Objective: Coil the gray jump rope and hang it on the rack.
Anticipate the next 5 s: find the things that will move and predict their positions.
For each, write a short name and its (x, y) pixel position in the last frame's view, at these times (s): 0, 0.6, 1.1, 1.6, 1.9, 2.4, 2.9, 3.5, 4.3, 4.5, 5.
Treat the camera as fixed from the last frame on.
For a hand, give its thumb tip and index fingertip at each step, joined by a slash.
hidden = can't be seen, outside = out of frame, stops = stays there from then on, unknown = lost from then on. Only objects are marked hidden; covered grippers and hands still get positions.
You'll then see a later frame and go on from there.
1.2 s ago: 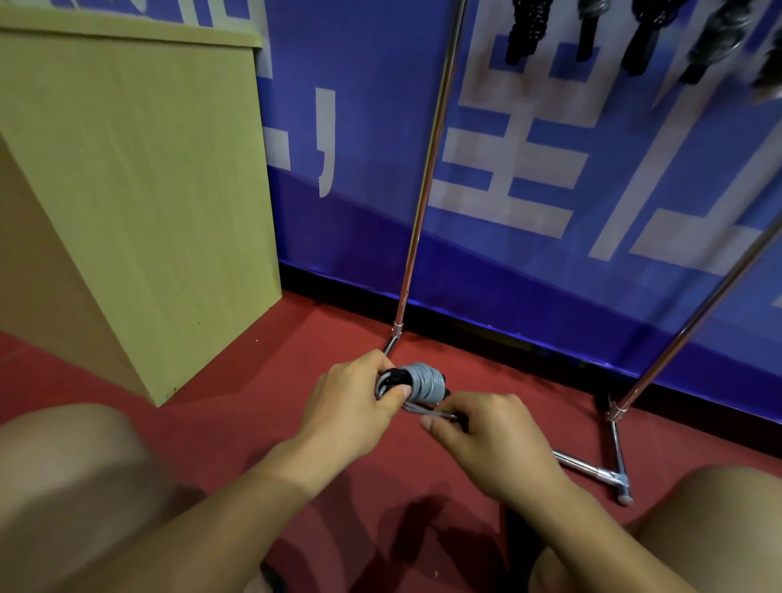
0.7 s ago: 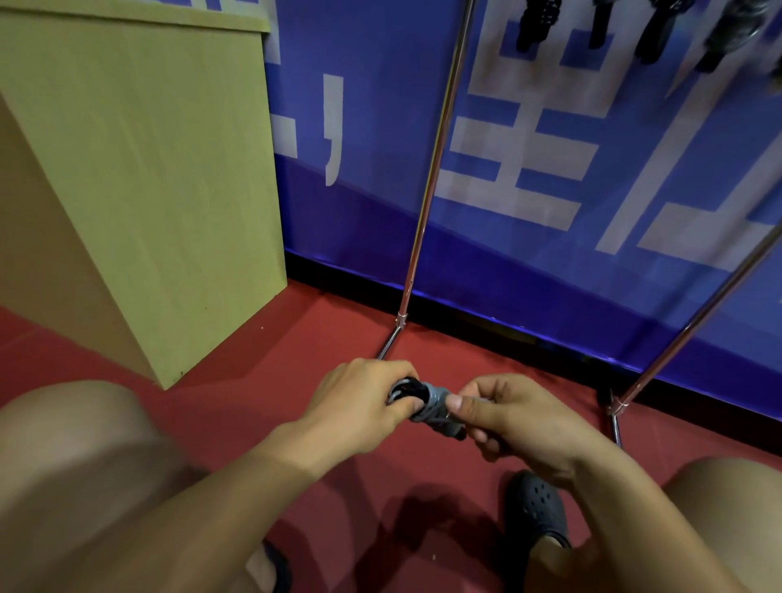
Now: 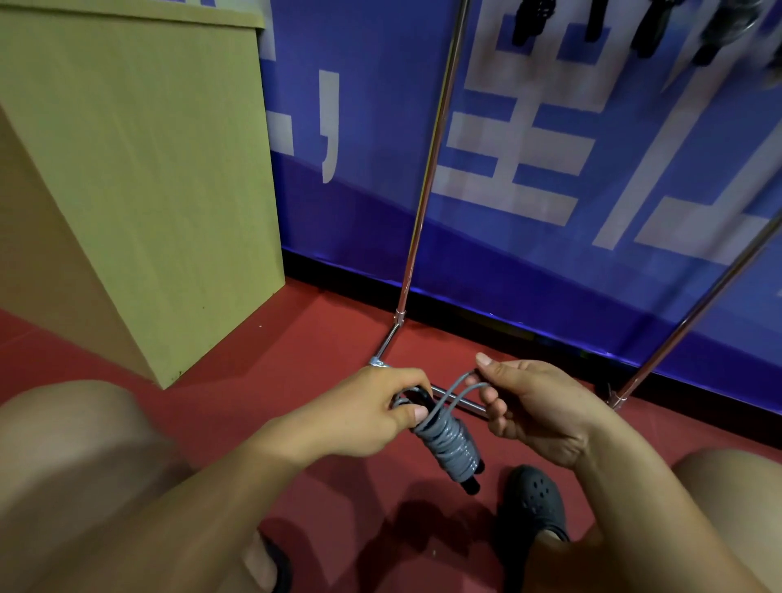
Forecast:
gray jump rope with black handles: (447, 440) (473, 433) (467, 453) (464, 385) (432, 361) (407, 358) (404, 385) (413, 390) (413, 397) stops
left hand: (423, 408)/(425, 407) (434, 397)/(447, 396) (434, 404)/(452, 396) (469, 388)/(487, 375) (458, 350)/(450, 342) (461, 337)/(436, 336) (445, 356)/(436, 343) (431, 335)/(447, 349) (433, 332)/(447, 352) (443, 336)/(446, 353) (435, 332)/(440, 330)
right hand: (472, 359)/(464, 382) (453, 359)/(460, 384) (428, 403)/(426, 429) (497, 345)/(478, 371) (471, 329)/(453, 357) (457, 324)/(434, 341) (449, 325)/(422, 349) (447, 336)/(436, 350) (447, 346)/(441, 347) (452, 354)/(446, 347) (456, 347)/(454, 328)

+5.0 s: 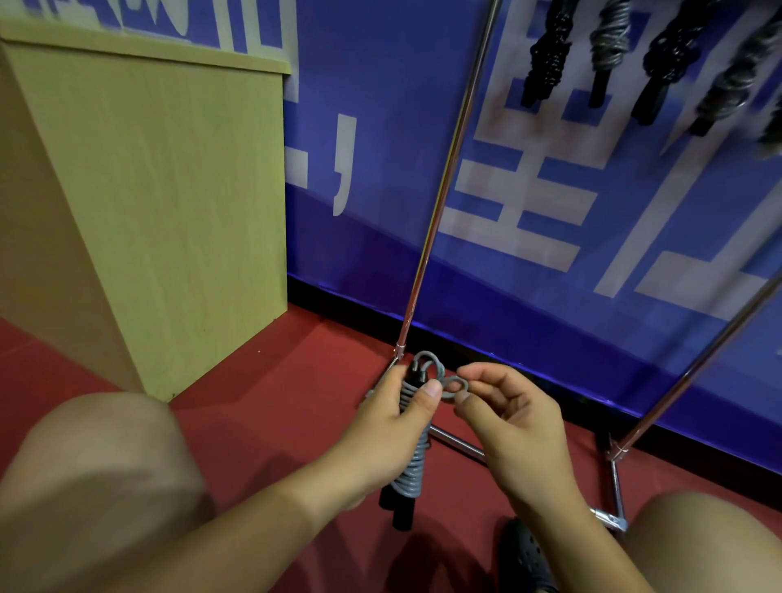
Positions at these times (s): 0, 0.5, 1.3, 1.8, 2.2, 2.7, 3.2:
gray jump rope with black handles: (411, 446) (417, 447) (402, 446) (448, 335) (536, 174) (601, 7) (596, 21)
left hand: (439, 378)/(444, 376) (450, 400)/(457, 391) (455, 378)/(432, 407) (486, 269)/(477, 294) (559, 110)/(566, 125) outside outside
right hand: (460, 394)/(458, 374) (455, 390)/(454, 374) (464, 372)/(451, 391) (519, 277)/(510, 271) (608, 94)/(596, 89) outside outside

